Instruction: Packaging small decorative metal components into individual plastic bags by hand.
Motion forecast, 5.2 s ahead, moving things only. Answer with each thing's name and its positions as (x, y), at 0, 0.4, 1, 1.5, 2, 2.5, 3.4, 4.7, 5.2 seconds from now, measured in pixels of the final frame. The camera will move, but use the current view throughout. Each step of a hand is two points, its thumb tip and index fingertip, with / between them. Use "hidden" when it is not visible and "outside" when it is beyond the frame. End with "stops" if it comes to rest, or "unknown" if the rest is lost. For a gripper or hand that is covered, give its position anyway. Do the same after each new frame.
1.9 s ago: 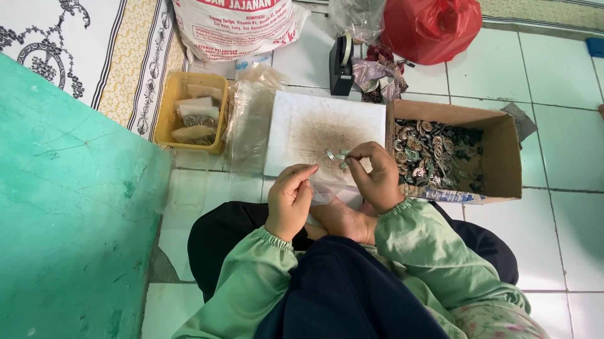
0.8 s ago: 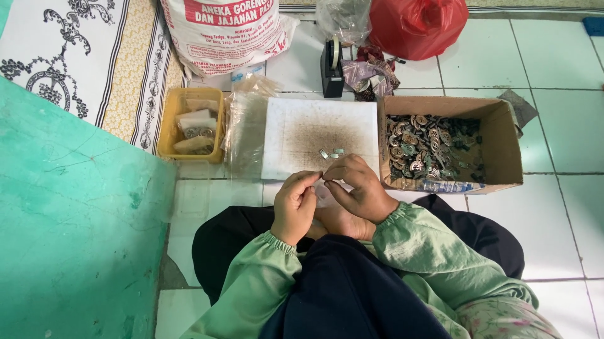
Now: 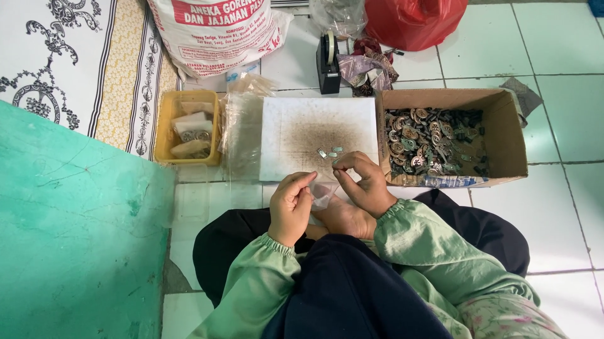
small clear plastic bag: (323, 192) (326, 192) (315, 189) (308, 185) (309, 187) (311, 190) (312, 196) (314, 188) (316, 191)
small shiny metal piece: (336, 161) (336, 161) (336, 161) (335, 160) (334, 158) (326, 158) (308, 185) hidden hidden
left hand: (305, 190)/(316, 172) (309, 191)/(320, 174) (299, 186)/(307, 168) (290, 183)/(299, 165) (290, 184)/(299, 165) (295, 185)/(303, 167) (302, 190)/(312, 173) (291, 187)/(300, 172) (293, 187)/(301, 170)
right hand: (336, 169)/(335, 168) (330, 181)/(331, 179) (336, 174)/(336, 163) (332, 172)/(335, 150) (336, 164)/(336, 157) (326, 161)/(323, 155) (312, 189)/(315, 183) (336, 184)/(331, 172) (334, 189)/(334, 180)

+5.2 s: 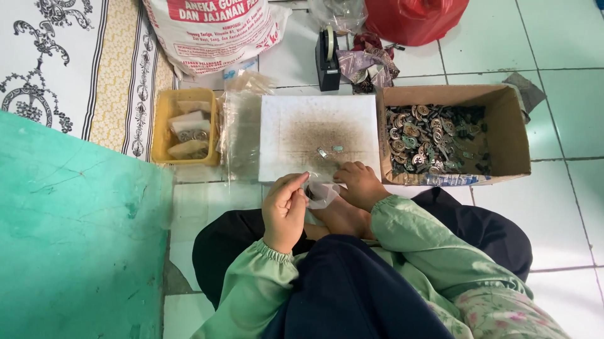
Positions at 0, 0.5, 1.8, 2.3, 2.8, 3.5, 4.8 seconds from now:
small clear plastic bag: (321, 193) (317, 190) (314, 189) (315, 189) (315, 188) (315, 188) (304, 189)
left hand: (298, 190)/(306, 172) (296, 189)/(304, 171) (293, 189)/(301, 171) (294, 189)/(302, 172) (295, 188)/(302, 171) (296, 188)/(304, 170) (284, 191)/(292, 172)
right hand: (337, 188)/(338, 178) (344, 159)/(343, 153) (337, 154)/(337, 149) (338, 155)/(336, 143) (339, 155)/(340, 138) (340, 154)/(343, 139) (324, 156)/(325, 150)

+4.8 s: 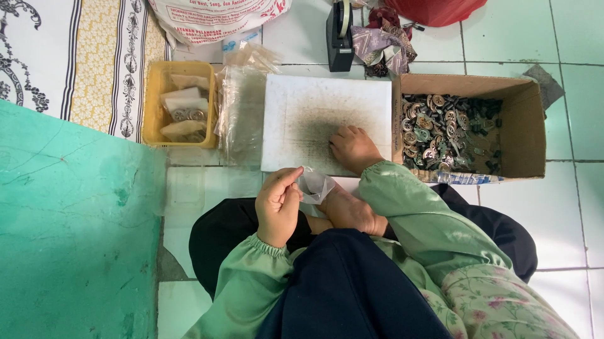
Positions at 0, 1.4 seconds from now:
small clear plastic bag: (314, 186) (317, 200)
left hand: (293, 187)/(302, 167) (301, 200)/(306, 184)

